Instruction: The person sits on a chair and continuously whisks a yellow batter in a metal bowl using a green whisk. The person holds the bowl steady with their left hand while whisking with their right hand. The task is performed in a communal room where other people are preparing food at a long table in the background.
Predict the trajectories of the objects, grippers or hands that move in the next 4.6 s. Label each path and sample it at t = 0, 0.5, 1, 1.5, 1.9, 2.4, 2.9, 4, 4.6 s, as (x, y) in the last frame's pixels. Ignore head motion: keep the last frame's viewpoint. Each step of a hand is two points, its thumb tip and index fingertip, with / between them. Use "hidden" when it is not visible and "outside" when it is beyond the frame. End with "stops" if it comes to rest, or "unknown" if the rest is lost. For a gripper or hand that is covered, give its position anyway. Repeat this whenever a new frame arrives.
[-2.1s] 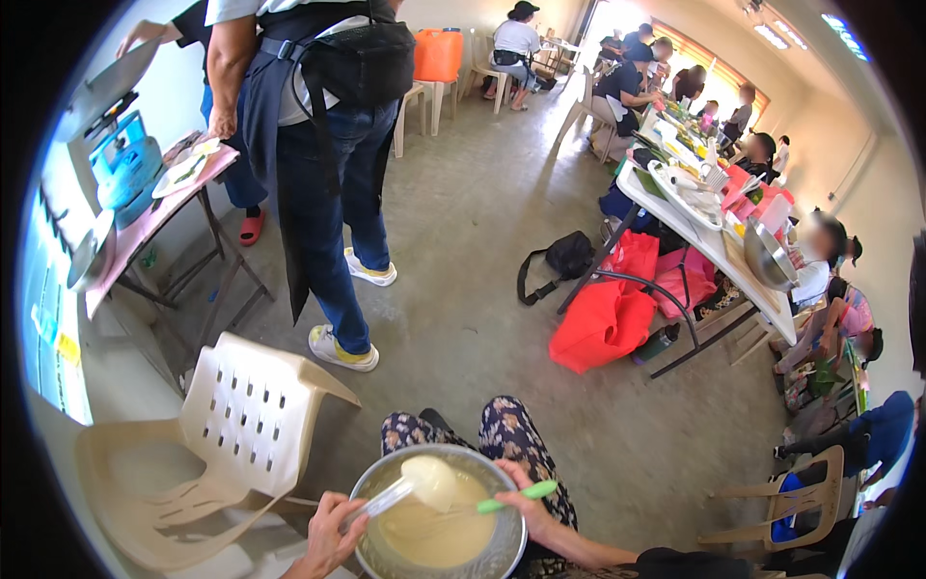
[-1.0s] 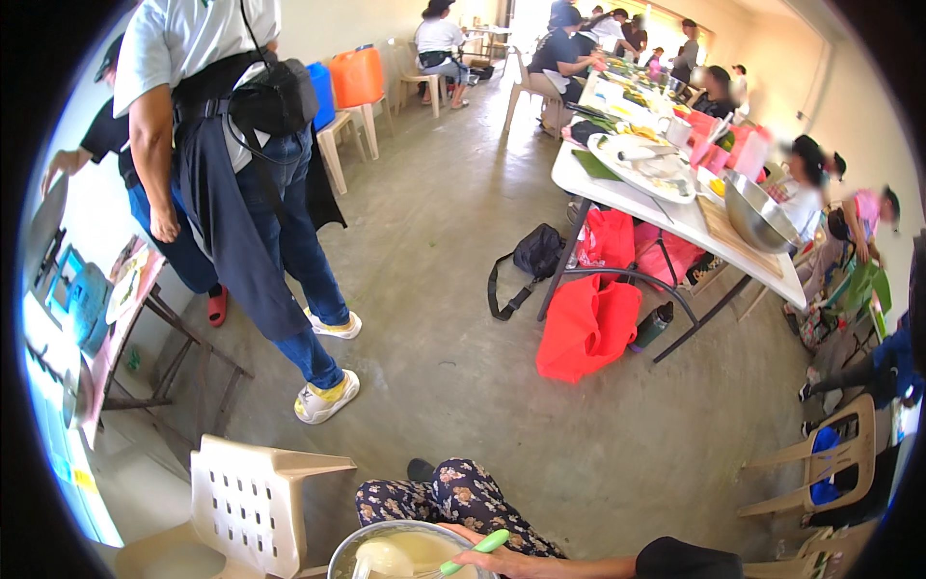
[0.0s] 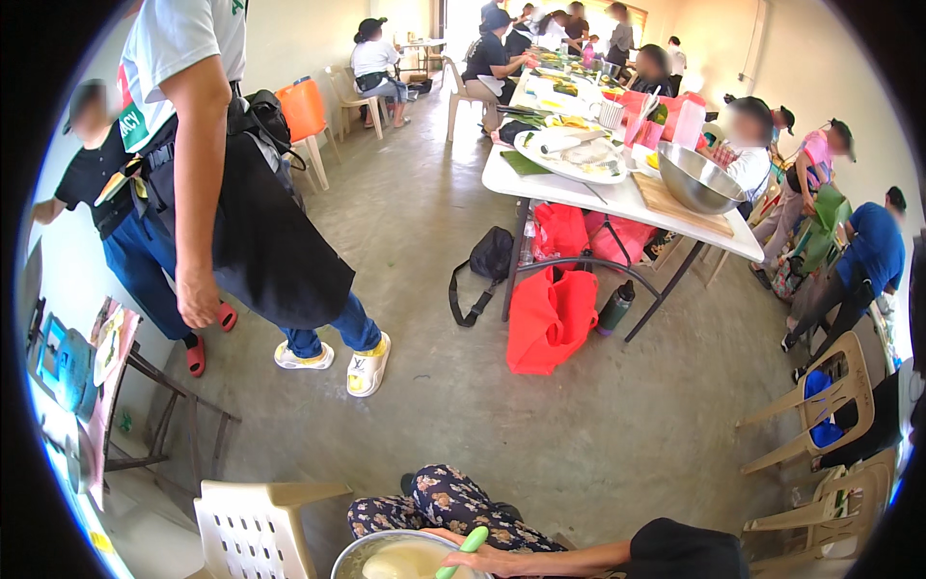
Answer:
metal mixing bowl: (411, 562) (429, 500) (437, 410) (425, 304) (378, 220) (380, 180) (398, 121) (374, 197) (432, 177)
green-handled whisk: (453, 565) (468, 498) (490, 402) (480, 284) (441, 183) (435, 167) (433, 101) (433, 176) (498, 159)
clear plastic ladle: (376, 573) (393, 519) (390, 434) (357, 341) (313, 264) (320, 200) (347, 150) (305, 223) (346, 205)
left hand: outside (388, 557)/(384, 554) (368, 471)/(372, 480) (315, 354)/(322, 382) (292, 255)/(305, 305) (309, 186)/(312, 229) (343, 134)/(342, 169) (292, 209)/(305, 243) (346, 182)/(348, 236)
right hand: (447, 557)/(426, 533) (466, 479)/(449, 456) (493, 378)/(474, 362) (488, 243)/(468, 254) (450, 153)/(442, 168) (443, 136)/(441, 157) (444, 84)/(438, 102) (447, 146)/(442, 161) (513, 128)/(498, 144)

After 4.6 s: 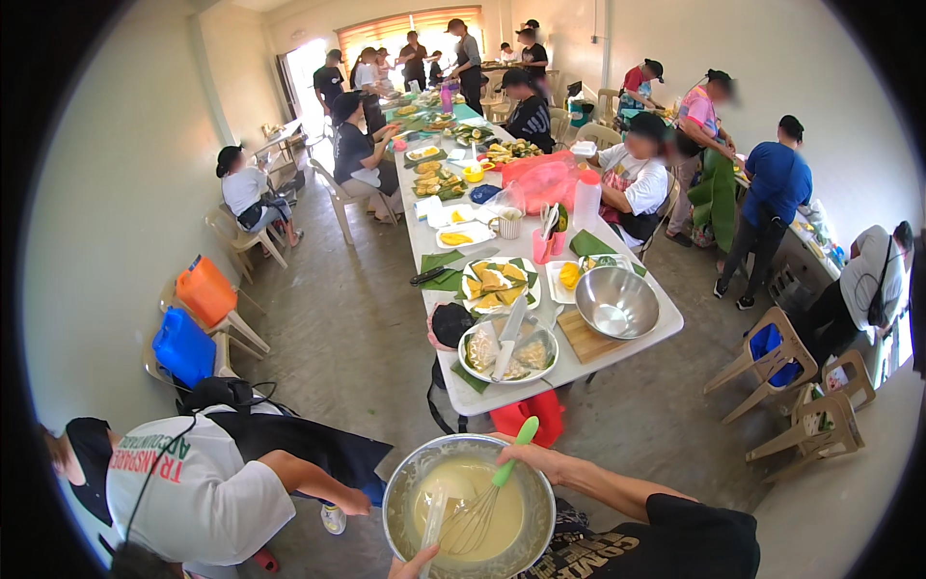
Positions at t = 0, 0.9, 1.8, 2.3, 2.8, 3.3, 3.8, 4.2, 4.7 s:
metal mixing bowl: (469, 510) (532, 488) (549, 499) (555, 532) (526, 576) outside (530, 564) (527, 555) (513, 550)
green-handled whisk: (498, 481) (557, 454) (563, 458) (549, 488) (518, 538) (520, 549) (549, 537) (546, 533) (529, 530)
clear plastic ladle: (430, 540) (493, 526) (526, 545) outside outside outside outside outside (501, 575)
left hand: (437, 547)/(433, 542) (504, 528)/(480, 521) (540, 542)/(508, 536) (570, 572)/(537, 570) outside outside outside unknown
right hand: (498, 460)/(479, 444) (559, 432)/(535, 417) (559, 438)/(531, 431) (538, 472)/(511, 474) (498, 526)/(470, 524) (514, 534)/(490, 527) (546, 521)/(528, 513) (541, 522)/(526, 515) (526, 519)/(513, 512)

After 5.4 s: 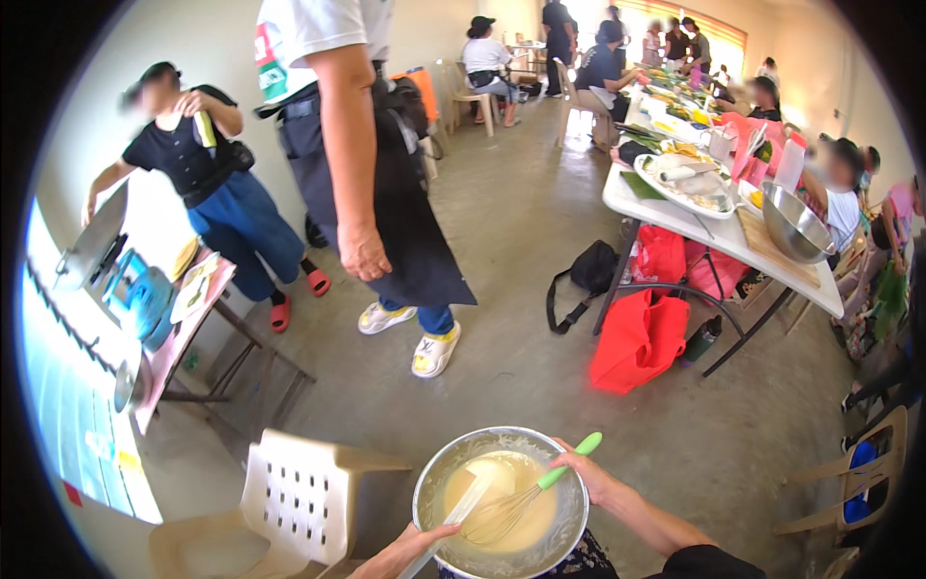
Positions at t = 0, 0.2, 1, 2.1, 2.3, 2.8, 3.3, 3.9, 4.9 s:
metal mixing bowl: (501, 502) (482, 531) (473, 550) stops
green-handled whisk: (541, 485) (520, 511) (509, 532) outside outside outside outside outside outside
clear plastic ladle: (449, 525) (429, 553) (420, 578) outside outside outside outside stops
left hand: (461, 527)/(448, 510) (443, 554)/(437, 539) (436, 575)/(434, 556) outside/(432, 556) outside/(434, 557) outside/(432, 557) stops
right hand: (551, 462)/(537, 446) (531, 487)/(518, 471) (514, 507)/(505, 492) outside outside outside outside outside outside

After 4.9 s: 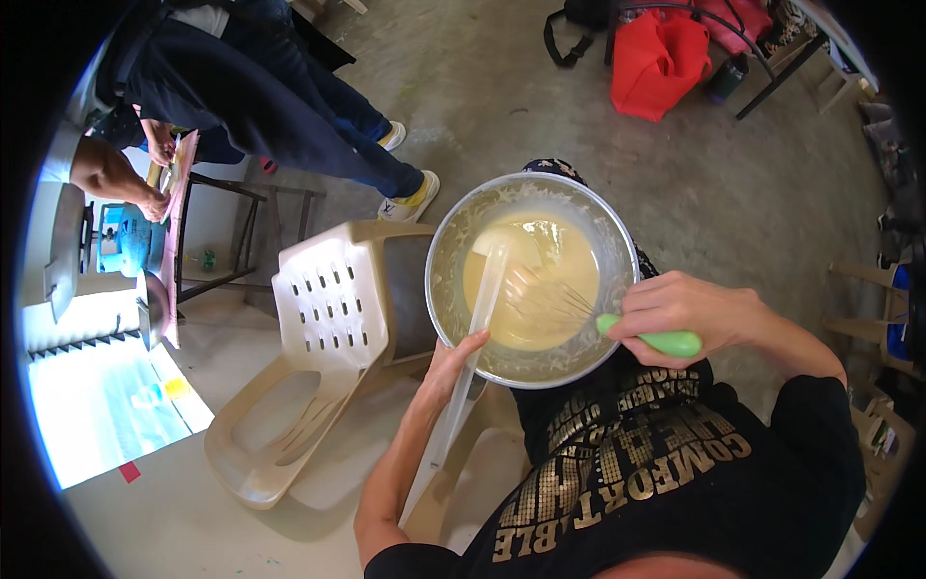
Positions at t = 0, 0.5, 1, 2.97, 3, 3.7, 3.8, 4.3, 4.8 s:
green-handled whisk: (602, 321) (606, 327) (592, 309) (611, 292) (609, 280) (594, 297) (594, 299) (598, 292) (598, 281)
clear plastic ladle: (469, 355) (480, 342) (476, 338) (478, 331) (479, 332) (476, 334) stops
left hand: (486, 331)/(473, 312) (494, 328)/(485, 303) (490, 315)/(491, 298) (491, 323)/(483, 302) stops
right hand: (635, 342)/(625, 339) (635, 331)/(620, 325) (623, 309)/(612, 304) (636, 277)/(620, 279) (636, 270)/(620, 271) (619, 283)/(604, 283) (621, 285)/(608, 286) (623, 277)/(610, 279) (620, 283)/(603, 277)

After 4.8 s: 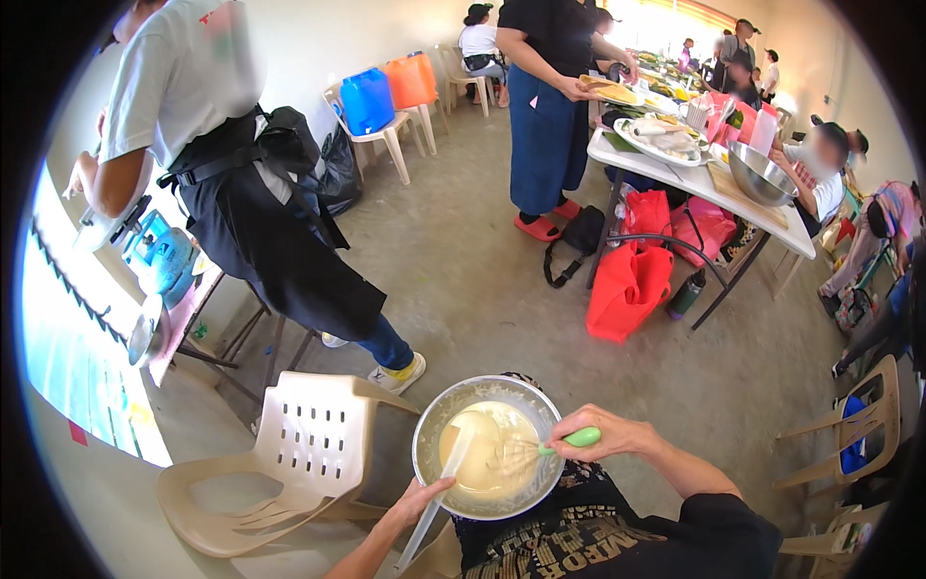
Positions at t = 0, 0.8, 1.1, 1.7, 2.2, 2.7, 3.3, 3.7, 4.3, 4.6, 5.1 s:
green-handled whisk: (543, 450) (517, 464) (516, 467) (521, 471) (530, 480) (533, 478) (530, 478) (533, 477) (518, 477) (539, 475) (546, 482)
left hand: (453, 479)/(447, 466) (451, 478)/(444, 465) (460, 475)/(455, 459) (460, 473)/(457, 456) (460, 474)/(457, 459) (458, 474)/(455, 460) (454, 475)/(451, 463) (452, 475)/(448, 463) (454, 474)/(453, 464) (459, 475)/(457, 461) (467, 474)/(464, 456)
right hand: (558, 452)/(547, 448) (534, 463)/(527, 463) (540, 473)/(528, 466) (543, 478)/(529, 473) (547, 486)/(533, 482) (551, 484)/(537, 478) (543, 484)/(532, 478) (551, 487)/(538, 481) (533, 484)/(519, 479) (556, 481)/(543, 475) (562, 488)/(550, 483)

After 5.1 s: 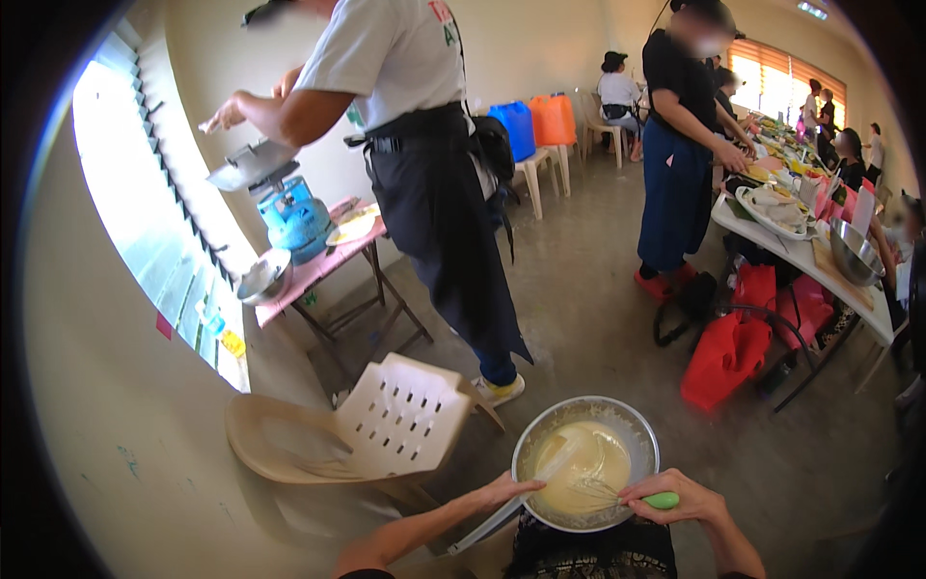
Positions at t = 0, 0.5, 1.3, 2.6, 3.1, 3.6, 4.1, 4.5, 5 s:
green-handled whisk: (622, 499) (623, 500) (616, 498) (633, 442) (642, 483) (592, 500) (613, 501) (595, 495) (612, 510)
right hand: (635, 508)/(625, 502) (642, 513)/(630, 507) (638, 505)/(628, 500) (649, 453)/(641, 444) (654, 490)/(646, 484) (599, 516)/(590, 505) (631, 515)/(622, 508) (606, 510)/(598, 501) (631, 523)/(623, 512)

